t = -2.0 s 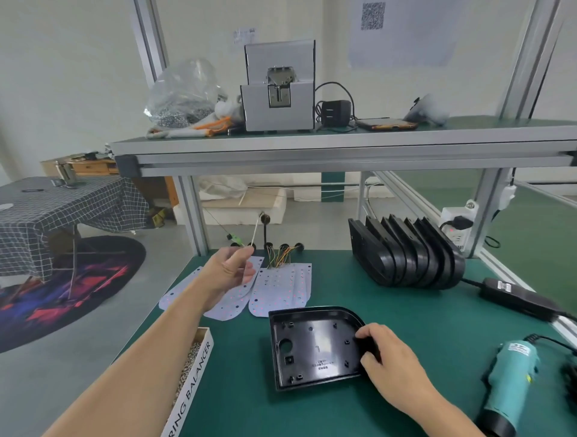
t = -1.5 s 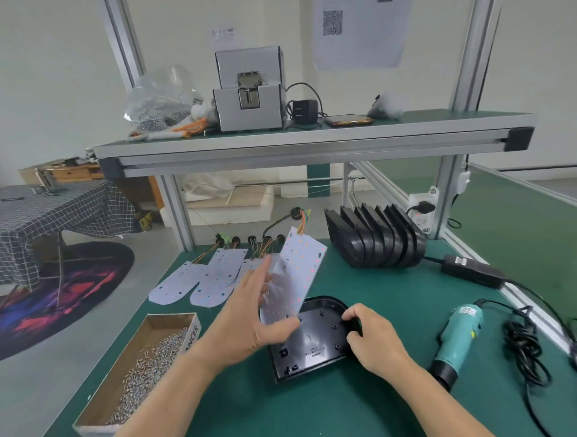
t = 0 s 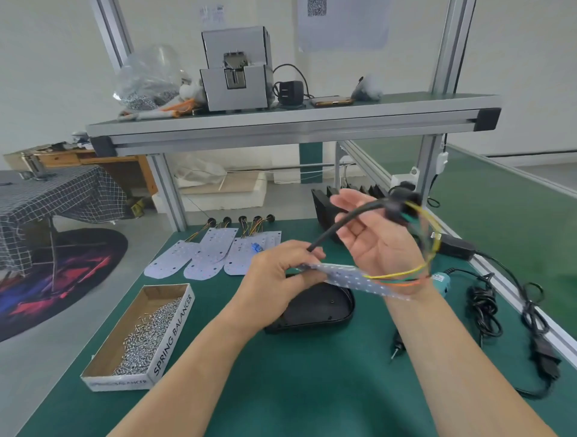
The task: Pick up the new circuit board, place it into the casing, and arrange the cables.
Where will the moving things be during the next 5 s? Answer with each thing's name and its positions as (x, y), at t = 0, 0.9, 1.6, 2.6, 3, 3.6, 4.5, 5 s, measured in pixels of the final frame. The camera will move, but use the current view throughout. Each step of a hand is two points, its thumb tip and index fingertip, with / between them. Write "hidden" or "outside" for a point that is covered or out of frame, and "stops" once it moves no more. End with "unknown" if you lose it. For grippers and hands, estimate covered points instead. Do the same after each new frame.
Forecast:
white LED circuit board with cable: (353, 279) (229, 262) (242, 291) (247, 262) (231, 276) (300, 283) (274, 296) (258, 291)
black plastic casing: (311, 309) (311, 309) (303, 296) (310, 315) (332, 272) (341, 298) (311, 313) (301, 306)
left hand: (323, 270)/(326, 268) (225, 270)/(231, 267) (241, 294)/(254, 295) (238, 267)/(250, 259) (229, 280)/(241, 267) (289, 278)/(301, 276) (250, 283)/(276, 272) (242, 271)/(263, 257)
right hand: (345, 210)/(334, 197) (334, 229)/(323, 237) (286, 272)/(282, 280) (307, 289)/(293, 287) (351, 269)/(342, 257) (345, 278)/(333, 267) (333, 291)/(336, 300) (403, 279)/(408, 282)

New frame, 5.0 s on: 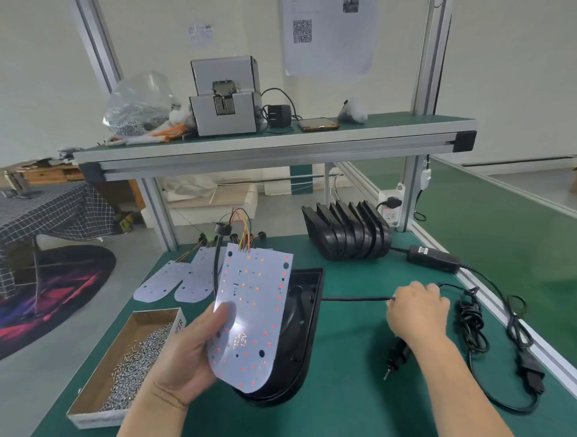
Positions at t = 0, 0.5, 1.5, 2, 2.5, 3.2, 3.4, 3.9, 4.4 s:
white LED circuit board with cable: (251, 315) (252, 315) (272, 309) (209, 268) (269, 332) (288, 340) (291, 335) (307, 336) (310, 337)
black plastic casing: (293, 335) (291, 333) (308, 332) (258, 283) (305, 355) (274, 288) (274, 284) (289, 295) (294, 294)
left hand: (234, 300)/(254, 283) (227, 303)/(253, 290) (248, 308)/(265, 302) (193, 270)/(214, 258) (248, 337)/(256, 335) (267, 344)/(270, 344) (272, 338)/(261, 353) (281, 335)/(256, 340) (277, 338)/(259, 341)
right hand: (392, 297)/(398, 299) (309, 290)/(297, 277) (311, 285)/(291, 260) (362, 293)/(340, 280) (305, 260)/(281, 225) (307, 283)/(297, 273) (311, 283)/(298, 284) (312, 285)/(323, 277) (318, 290)/(320, 279)

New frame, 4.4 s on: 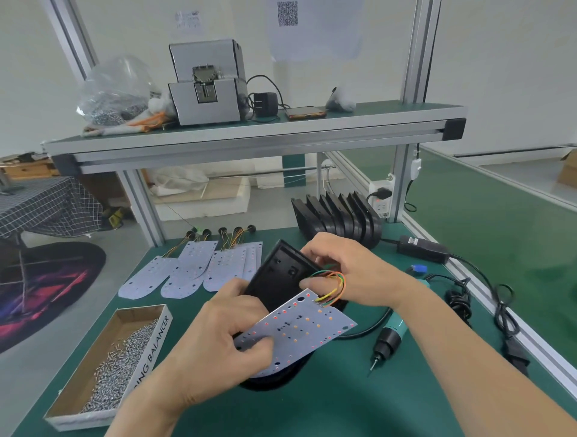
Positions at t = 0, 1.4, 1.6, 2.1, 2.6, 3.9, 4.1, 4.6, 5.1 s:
white LED circuit board with cable: (294, 332) (273, 307) (272, 305) (273, 303) (272, 315) (264, 321) (273, 337) hidden hidden
black plastic casing: (278, 288) (297, 332) (293, 336) (273, 307) (272, 318) (265, 324) (272, 338) (234, 348) (253, 349)
left hand: (260, 334)/(239, 338) (250, 272)/(230, 236) (239, 274)/(254, 282) (246, 291)/(253, 281) (245, 295)/(255, 278) (261, 297)/(258, 282) (265, 319)/(269, 299) (220, 304)/(230, 317) (273, 295)/(274, 233)
right hand: (304, 283)/(305, 272) (298, 268)/(288, 258) (297, 264)/(285, 255) (295, 250)/(293, 238) (285, 295)/(277, 294) (320, 258)/(299, 249) (281, 324)/(263, 300) (280, 277)/(286, 298) (259, 269)/(269, 289)

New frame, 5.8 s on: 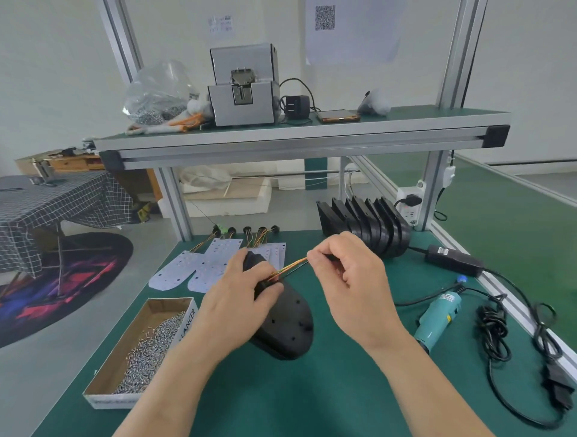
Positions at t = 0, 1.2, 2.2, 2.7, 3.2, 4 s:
black plastic casing: (281, 315) (253, 304) hidden hidden (287, 328) (315, 339)
left hand: (280, 280)/(274, 284) (292, 288)/(300, 284) unknown
right hand: (313, 251)/(318, 266) (308, 258)/(304, 269) unknown

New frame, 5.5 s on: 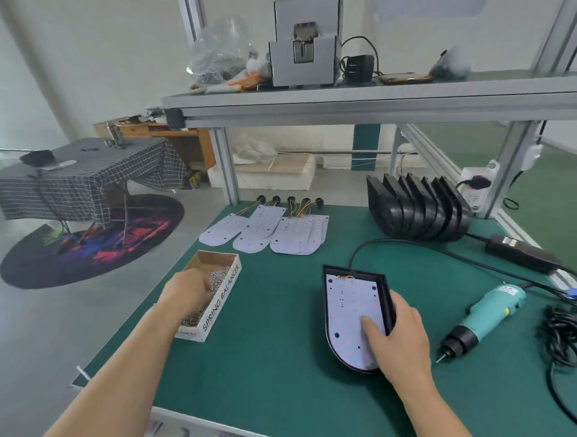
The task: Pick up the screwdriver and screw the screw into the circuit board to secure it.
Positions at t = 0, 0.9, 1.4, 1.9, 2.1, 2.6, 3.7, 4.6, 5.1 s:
white LED circuit board with cable: (354, 320) (365, 322) (365, 320) (362, 327) (366, 327) (369, 316) stops
teal electric screwdriver: (485, 318) (485, 318) (485, 318) (485, 318) (485, 318) (482, 310) (460, 233) (446, 231) (444, 235)
left hand: (205, 294)/(210, 295) (191, 291)/(200, 296) (213, 262)/(207, 259) (357, 269)/(358, 266) (366, 281)/(366, 281) (362, 287)/(362, 286) (359, 283)/(360, 285) stops
right hand: (367, 318)/(379, 289) (365, 316)/(380, 290) (366, 318)/(379, 290) (368, 323)/(369, 303) (369, 320)/(373, 309) (454, 303)/(514, 293) (438, 212)/(449, 218) (425, 210)/(435, 219) (428, 216)/(432, 227)

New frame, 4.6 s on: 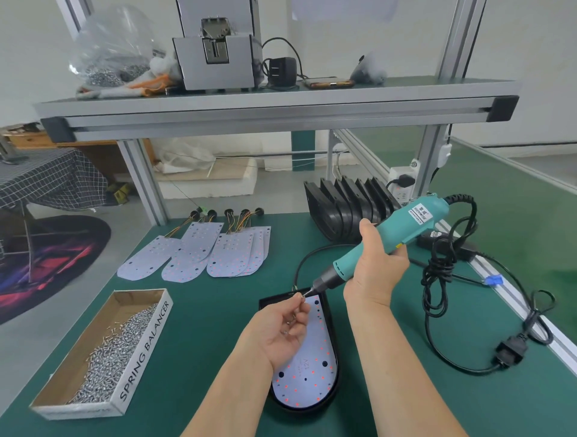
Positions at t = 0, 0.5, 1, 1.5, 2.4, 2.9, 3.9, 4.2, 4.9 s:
teal electric screwdriver: (383, 241) (382, 246) (393, 233) (375, 241) (360, 238) (409, 251) (422, 285) (422, 286) (417, 285)
small silver screw: (302, 296) (302, 295) (322, 300) hidden hidden hidden hidden hidden hidden
left hand: (304, 300)/(306, 303) (303, 300)/(305, 302) (312, 310)/(308, 294) (310, 314)/(316, 311) (309, 315)/(318, 312) (315, 309)/(315, 295) (297, 343)/(302, 342) (299, 347)/(306, 346) (303, 346)/(307, 343)
right hand: (362, 219)/(372, 228) (365, 225)/(370, 235) (369, 217)/(375, 228) (347, 233)/(354, 244) (333, 235)/(350, 252) (379, 228)/(384, 239) (392, 258)/(403, 266) (392, 259)/(402, 269) (392, 261)/(400, 271)

